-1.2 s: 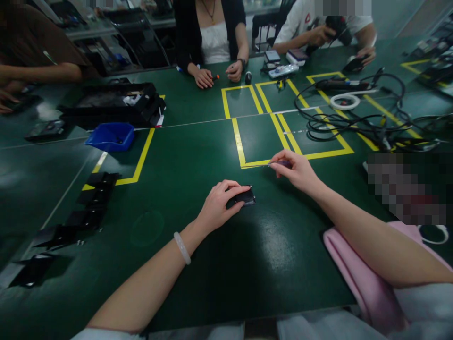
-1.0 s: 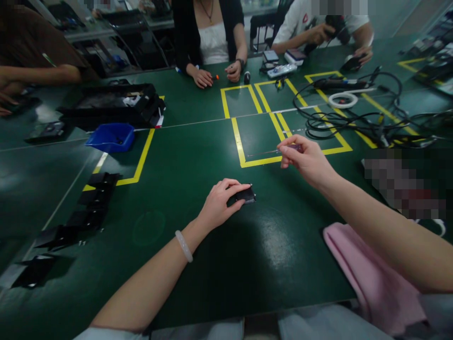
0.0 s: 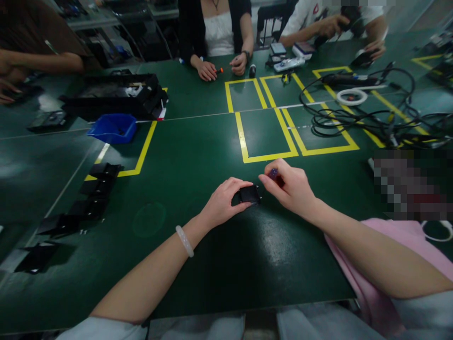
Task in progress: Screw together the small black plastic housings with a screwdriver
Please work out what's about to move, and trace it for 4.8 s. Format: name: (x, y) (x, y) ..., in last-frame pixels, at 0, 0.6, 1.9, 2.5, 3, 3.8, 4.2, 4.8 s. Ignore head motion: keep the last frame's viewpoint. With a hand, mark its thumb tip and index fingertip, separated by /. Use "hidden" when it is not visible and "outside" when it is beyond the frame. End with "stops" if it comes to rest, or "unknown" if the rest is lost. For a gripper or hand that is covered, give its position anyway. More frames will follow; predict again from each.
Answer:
small screwdriver: (273, 175) (272, 180) (272, 187) (268, 184) (268, 183) (264, 187) (270, 182) (270, 181)
right hand: (261, 178)/(267, 180) (260, 182)/(265, 181) (266, 184)/(277, 190) (267, 186)/(262, 183) (267, 185)/(261, 183) (267, 189)/(260, 189) (265, 184)/(265, 182) (265, 184)/(268, 183)

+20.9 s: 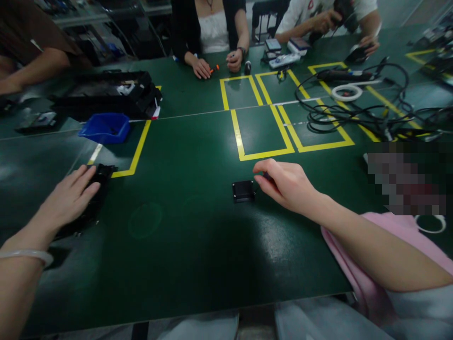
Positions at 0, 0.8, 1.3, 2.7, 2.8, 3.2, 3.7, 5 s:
row of three black housings: (91, 190) (192, 159) (227, 153) (224, 143) stops
small black plastic housing: (52, 229) (52, 229) (52, 229) hidden hidden (218, 179) (227, 173) (221, 173)
left hand: (97, 183)/(96, 165) (197, 150)/(193, 138) (230, 139)/(223, 127) unknown
right hand: (258, 180)/(254, 175) (255, 182)/(254, 177) (254, 182)/(254, 177) (258, 180)/(255, 173) (258, 180)/(255, 174) (258, 180)/(254, 175) (258, 180)/(254, 176) (254, 187)/(256, 186)

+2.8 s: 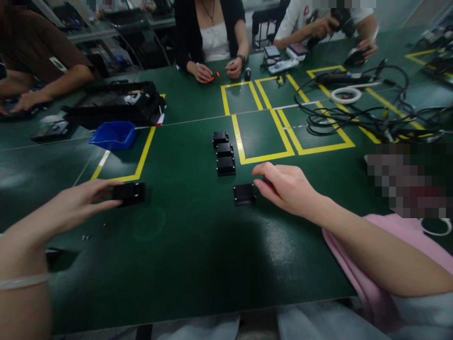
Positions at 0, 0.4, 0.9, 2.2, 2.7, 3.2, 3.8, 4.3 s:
small black plastic housing: hidden (218, 183) (227, 177) (221, 177) stops
right hand: (257, 183)/(254, 177) (257, 183)/(253, 178) (257, 183)/(254, 179) (253, 190)/(255, 189) (254, 188)/(253, 187) (256, 188)/(253, 185) stops

